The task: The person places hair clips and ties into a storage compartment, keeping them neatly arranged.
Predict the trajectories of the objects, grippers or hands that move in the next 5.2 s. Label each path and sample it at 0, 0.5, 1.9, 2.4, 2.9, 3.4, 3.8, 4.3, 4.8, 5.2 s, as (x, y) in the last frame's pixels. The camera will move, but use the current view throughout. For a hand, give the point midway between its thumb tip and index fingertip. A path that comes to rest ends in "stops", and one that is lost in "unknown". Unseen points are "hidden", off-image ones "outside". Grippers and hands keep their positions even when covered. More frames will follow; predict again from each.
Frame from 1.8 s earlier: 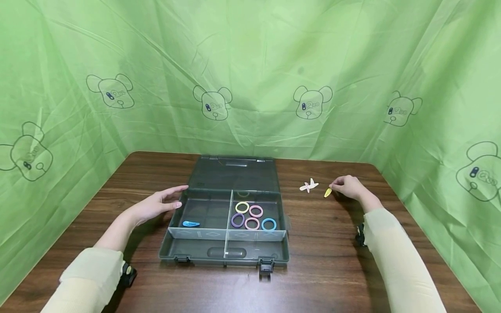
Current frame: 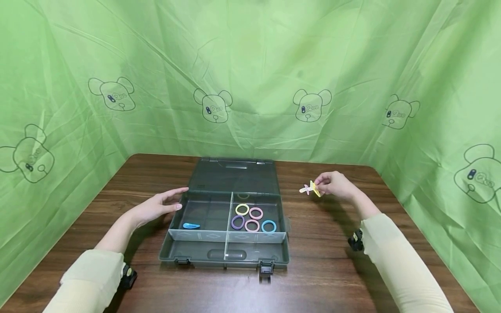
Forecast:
yellow hair clip: (315, 190) (312, 182) (268, 173) (242, 180) (220, 186) (205, 194) (200, 203) (195, 214) (195, 219) (195, 219)
right hand: (316, 189) (312, 181) (265, 171) (238, 178) (214, 184) (200, 194) (194, 202) (190, 213) (189, 218) (189, 219)

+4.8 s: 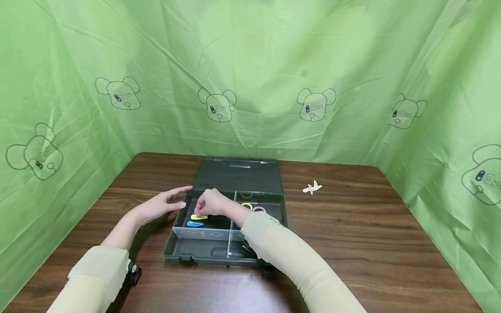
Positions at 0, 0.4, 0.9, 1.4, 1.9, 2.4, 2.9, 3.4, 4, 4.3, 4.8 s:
right hand: (193, 216) (193, 217) (194, 216) (198, 213) (217, 206) (248, 198) (282, 193) (308, 184) (320, 184) stops

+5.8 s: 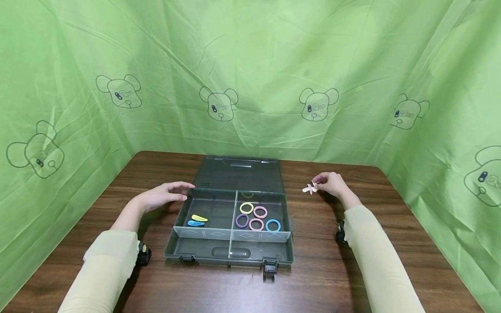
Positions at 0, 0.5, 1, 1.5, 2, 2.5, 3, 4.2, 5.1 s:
white hair clip: (314, 184) (312, 183) (313, 183) (312, 185) (312, 181) (312, 184) (307, 186) (258, 179) (218, 192)
right hand: (315, 185) (316, 186) (317, 186) (316, 186) (315, 182) (313, 185) (306, 187) (256, 181) (217, 192)

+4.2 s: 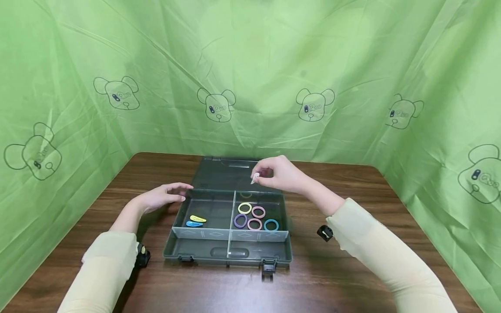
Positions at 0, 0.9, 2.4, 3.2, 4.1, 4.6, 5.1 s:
white hair clip: (255, 178) (215, 191) (205, 196) (204, 207) (200, 211) stops
right hand: (253, 181) (215, 192) (207, 197) (206, 208) (203, 216) stops

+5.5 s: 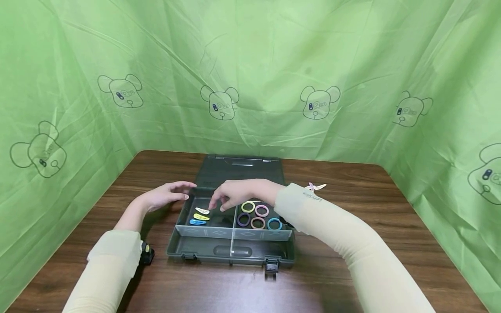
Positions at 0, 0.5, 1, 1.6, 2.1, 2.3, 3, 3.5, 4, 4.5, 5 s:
right hand: (213, 211) (235, 202) (272, 185) (304, 175) (318, 175) (322, 176) (325, 184) (324, 187) stops

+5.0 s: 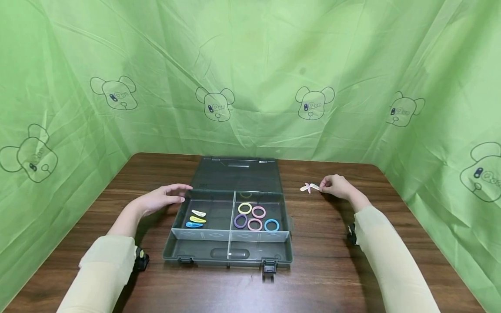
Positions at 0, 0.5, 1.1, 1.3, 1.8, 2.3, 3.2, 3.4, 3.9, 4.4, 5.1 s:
white hair clip: (315, 187) (314, 184) (305, 177) (303, 174) (290, 166) (264, 162) (218, 173) (210, 177) (201, 184) (203, 201) (201, 207)
right hand: (321, 190) (318, 187) (310, 179) (307, 176) (295, 168) (269, 164) (222, 175) (214, 178) (205, 185) (206, 202) (203, 208)

